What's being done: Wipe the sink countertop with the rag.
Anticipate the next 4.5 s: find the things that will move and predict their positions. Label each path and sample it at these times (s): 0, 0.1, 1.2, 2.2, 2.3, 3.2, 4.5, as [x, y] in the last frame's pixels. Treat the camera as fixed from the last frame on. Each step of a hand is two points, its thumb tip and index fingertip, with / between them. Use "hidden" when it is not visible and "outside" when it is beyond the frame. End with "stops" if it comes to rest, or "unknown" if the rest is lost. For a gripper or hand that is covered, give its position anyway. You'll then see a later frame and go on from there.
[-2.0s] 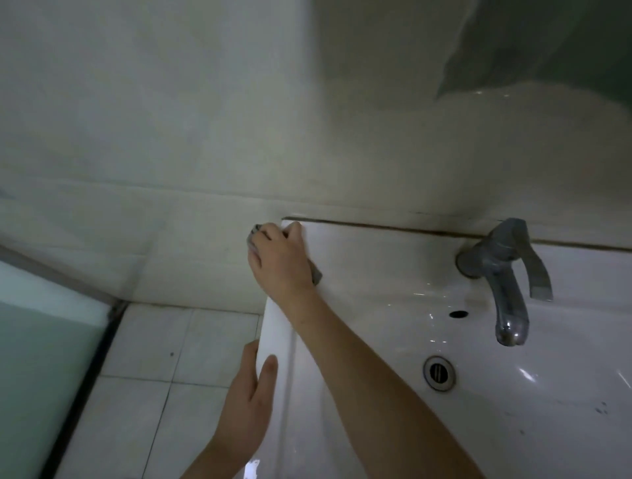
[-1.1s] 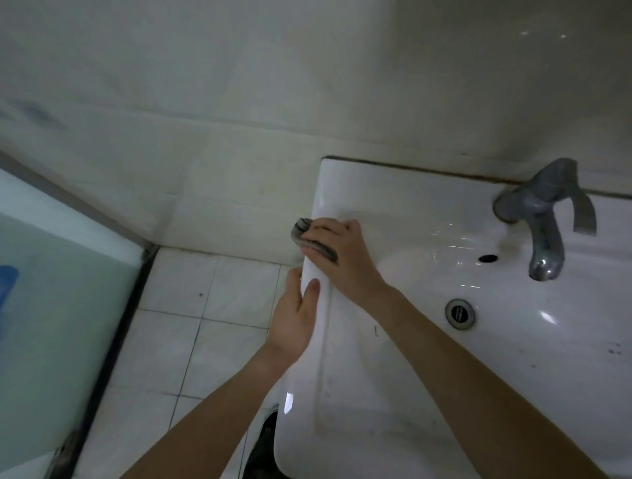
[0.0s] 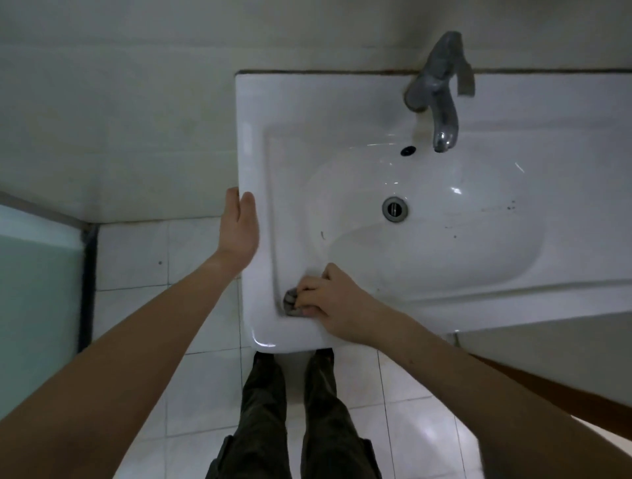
gray rag: [292, 302] [321, 300] [325, 252] [404, 223] [375, 215] [339, 263] [468, 248]
left hand: [247, 197]/[253, 207] [247, 200]/[251, 209] [248, 197]/[252, 201] [249, 195]/[240, 188] [249, 193]/[242, 187] [244, 195]/[257, 191] [246, 189]/[224, 199]
right hand: [302, 305]/[300, 311] [326, 304]/[328, 310] [328, 279]/[327, 265] [408, 203]/[401, 208] [379, 195]/[373, 195] [337, 266]/[337, 269] [472, 253]/[469, 254]

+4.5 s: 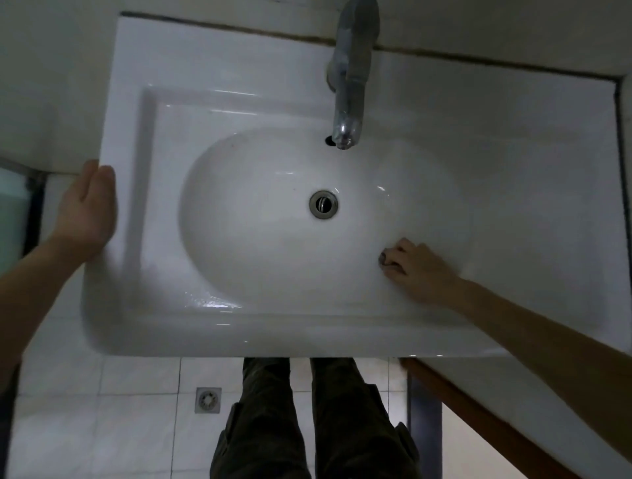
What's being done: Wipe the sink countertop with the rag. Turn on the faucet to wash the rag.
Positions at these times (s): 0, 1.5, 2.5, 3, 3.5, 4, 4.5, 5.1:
gray rag: [385, 260] [316, 255] [206, 266] [404, 261] [396, 208] [347, 195] [326, 202] [327, 200]
metal faucet lever handle: [361, 40] [361, 40] [361, 40] [361, 40] [362, 32] [363, 22] stops
left hand: [101, 162]/[100, 169] [104, 168]/[117, 170] [105, 169]/[124, 167] [176, 133]/[165, 122] [377, 49]/[384, 77] [313, 17]/[337, 50] [342, 176]/[333, 175] [318, 200]/[311, 193]
right hand: [383, 266]/[388, 265] [314, 228]/[316, 236] [207, 268]/[205, 265] [403, 260]/[399, 264] [401, 177]/[397, 176] [347, 163]/[343, 160] [342, 170]/[345, 158] [340, 178]/[352, 182]

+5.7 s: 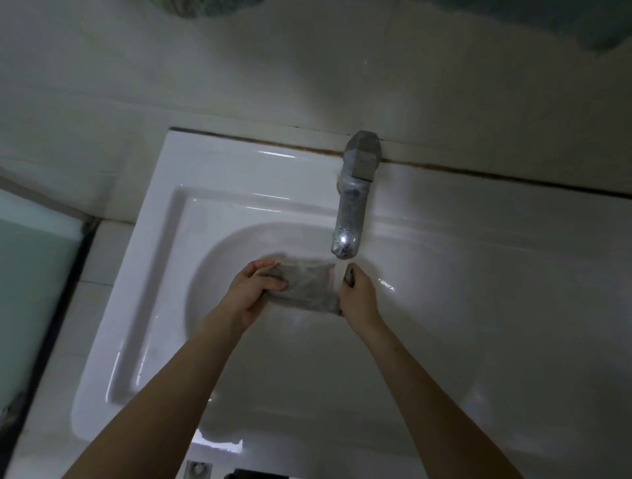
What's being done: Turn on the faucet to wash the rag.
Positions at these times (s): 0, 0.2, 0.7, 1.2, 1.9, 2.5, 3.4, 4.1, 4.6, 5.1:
gray rag: [306, 287] [335, 296] [308, 292] [321, 284] [320, 294] [296, 293] [325, 303] [395, 325] [366, 347] [398, 371]
metal faucet lever handle: [364, 157] [364, 157] [364, 157] [364, 157] [364, 157] [364, 157] [364, 157] [364, 167] [370, 177] [370, 177]
left hand: [285, 289]/[284, 266] [316, 300]/[321, 292] [299, 265]/[302, 281] [314, 269]/[329, 279] [310, 270]/[325, 279] [264, 258]/[284, 276] [289, 263]/[289, 251] [355, 243]/[359, 190] [342, 289]/[369, 299] [399, 307]/[392, 354]
right hand: [342, 277]/[351, 285] [362, 271]/[366, 291] [290, 285]/[296, 294] [309, 270]/[315, 282] [335, 275]/[338, 293] [327, 262]/[321, 281] [353, 268]/[339, 283] [421, 275]/[399, 300] [398, 303]/[404, 340] [415, 315]/[415, 368]

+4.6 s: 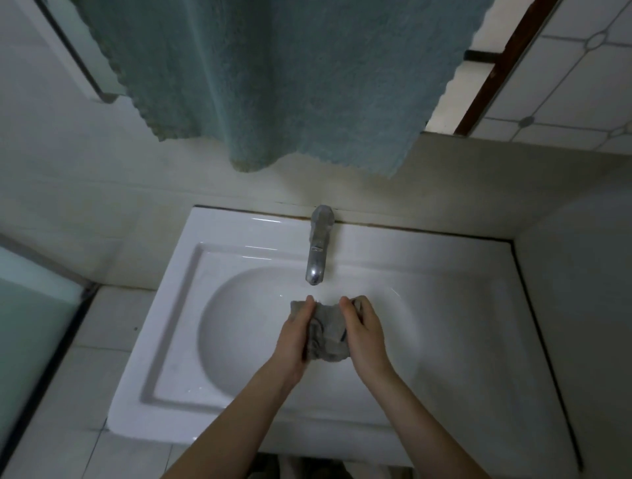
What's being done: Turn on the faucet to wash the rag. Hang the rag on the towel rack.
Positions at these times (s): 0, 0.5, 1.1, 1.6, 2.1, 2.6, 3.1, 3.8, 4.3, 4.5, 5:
gray rag: [327, 330] [343, 336] [347, 341] [343, 320] [334, 335] [330, 317] [335, 314] [366, 322] [357, 325] [338, 332] [317, 447]
left hand: [310, 295]/[329, 305] [344, 301]/[339, 325] [346, 303]/[343, 322] [343, 272]/[354, 297] [334, 298]/[333, 319] [289, 274]/[307, 293] [336, 313]/[333, 296] [335, 292]/[341, 292] [367, 254]/[374, 272] [315, 240]/[321, 254] [184, 383]/[198, 379]
right hand: [342, 297]/[347, 319] [351, 302]/[353, 332] [356, 307]/[362, 331] [347, 271]/[334, 298] [343, 292]/[341, 321] [366, 280]/[341, 294] [349, 293]/[336, 294] [394, 309]/[387, 316] [376, 299]/[377, 313] [376, 295]/[380, 314] [306, 352]/[313, 387]

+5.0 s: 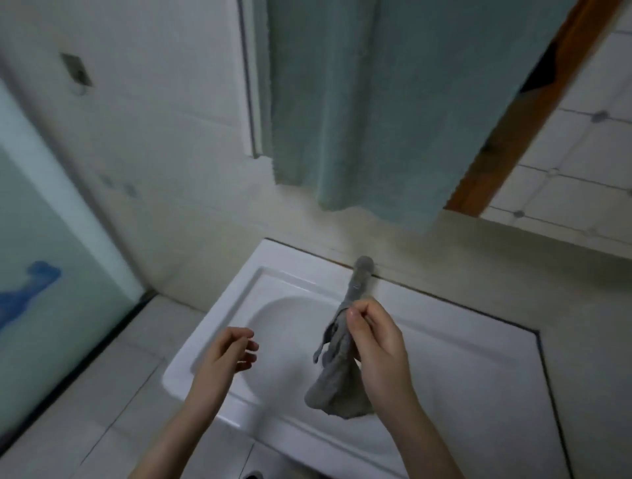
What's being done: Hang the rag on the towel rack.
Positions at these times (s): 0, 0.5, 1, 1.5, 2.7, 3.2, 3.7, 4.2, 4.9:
gray rag: [340, 367] outside outside outside outside outside outside outside outside
left hand: [245, 340]/[254, 341] outside outside outside outside outside outside outside outside
right hand: [344, 308]/[345, 329] [101, 396]/[98, 425] outside outside [8, 192]/outside outside outside outside outside

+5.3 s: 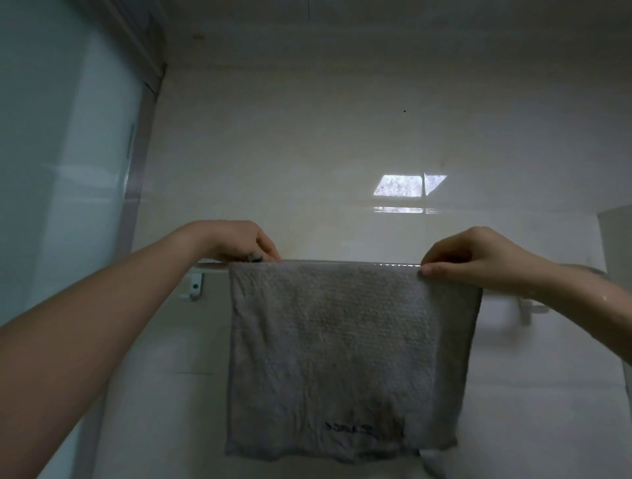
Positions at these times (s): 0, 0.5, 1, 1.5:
gray rag: [348, 356] [366, 372] [347, 343] [352, 337]
left hand: [278, 266]/[281, 270] [287, 266]/[287, 268] [289, 251]/[279, 261] [275, 248]/[280, 256]
right hand: [422, 266]/[419, 273] [431, 267]/[426, 274] [414, 248]/[417, 261] [437, 271]/[453, 288]

